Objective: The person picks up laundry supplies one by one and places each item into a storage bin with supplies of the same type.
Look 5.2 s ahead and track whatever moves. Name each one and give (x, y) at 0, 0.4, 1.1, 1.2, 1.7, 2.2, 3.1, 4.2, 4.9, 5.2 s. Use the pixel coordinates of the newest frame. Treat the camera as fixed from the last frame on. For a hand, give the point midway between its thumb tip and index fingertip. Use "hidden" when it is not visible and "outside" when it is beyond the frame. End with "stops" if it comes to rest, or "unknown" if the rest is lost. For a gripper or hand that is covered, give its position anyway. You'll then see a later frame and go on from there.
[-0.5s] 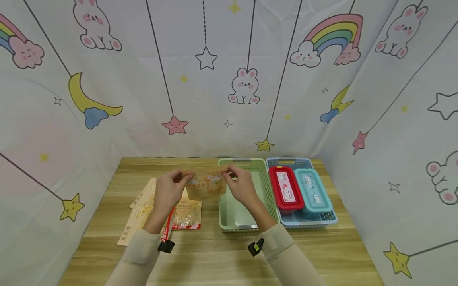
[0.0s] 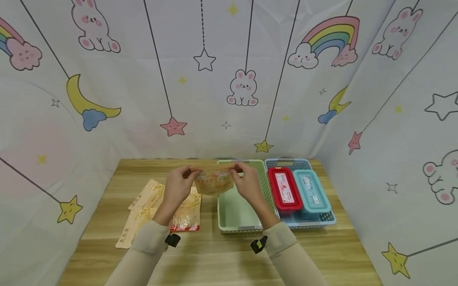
tan pouch with colorful print: (214, 179) (221, 175) (231, 171) (232, 170) (239, 165) (237, 164) (236, 172) stops
left hand: (196, 174) (205, 167) (218, 161) (220, 160) (226, 157) (227, 157) (226, 165) (227, 166) (227, 163) (229, 162)
right hand: (226, 169) (235, 164) (245, 162) (246, 161) (252, 157) (252, 158) (250, 165) (249, 167) (249, 165) (248, 164)

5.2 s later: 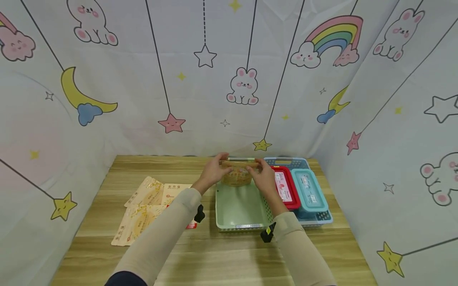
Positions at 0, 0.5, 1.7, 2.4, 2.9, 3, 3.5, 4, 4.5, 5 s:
right hand: (247, 162) (246, 159) (239, 157) (231, 157) (223, 160) (221, 161) (214, 166) (203, 175) (196, 178) (192, 177)

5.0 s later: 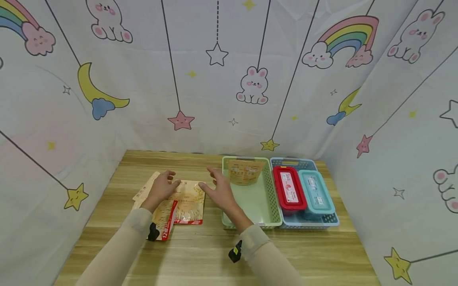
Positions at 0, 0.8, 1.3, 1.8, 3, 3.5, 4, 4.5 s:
right hand: (200, 174) (197, 174) (197, 178) (197, 181) (198, 191) (200, 188) (200, 182) (203, 182)

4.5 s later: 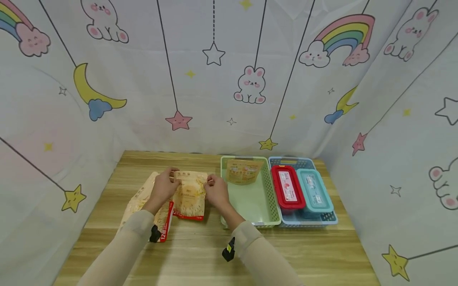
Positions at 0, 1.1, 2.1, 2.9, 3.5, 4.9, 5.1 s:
tan pouch with red bottom stripe: (190, 195) (193, 193) (197, 184) (198, 181) (200, 176) (207, 172) (210, 172)
left hand: (178, 173) (180, 175) (183, 170) (185, 166) (187, 161) (195, 157) (197, 157)
right hand: (202, 182) (205, 181) (211, 176) (213, 172) (215, 168) (223, 165) (225, 164)

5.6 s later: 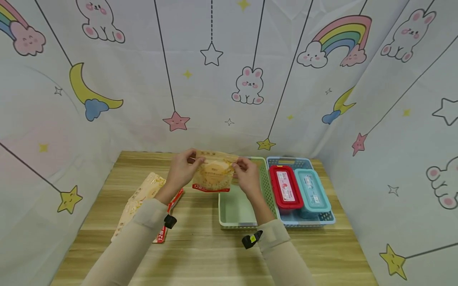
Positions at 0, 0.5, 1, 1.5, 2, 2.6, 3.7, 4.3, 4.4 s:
tan pouch with red bottom stripe: (214, 172) (219, 172) (226, 172) (233, 172) (238, 172) (242, 172) (242, 178) (241, 181) (241, 182)
left hand: (200, 158) (205, 159) (211, 158) (219, 159) (225, 159) (230, 160) (230, 165) (229, 169) (229, 170)
right hand: (229, 163) (233, 162) (240, 161) (247, 161) (252, 161) (256, 163) (255, 169) (254, 172) (254, 173)

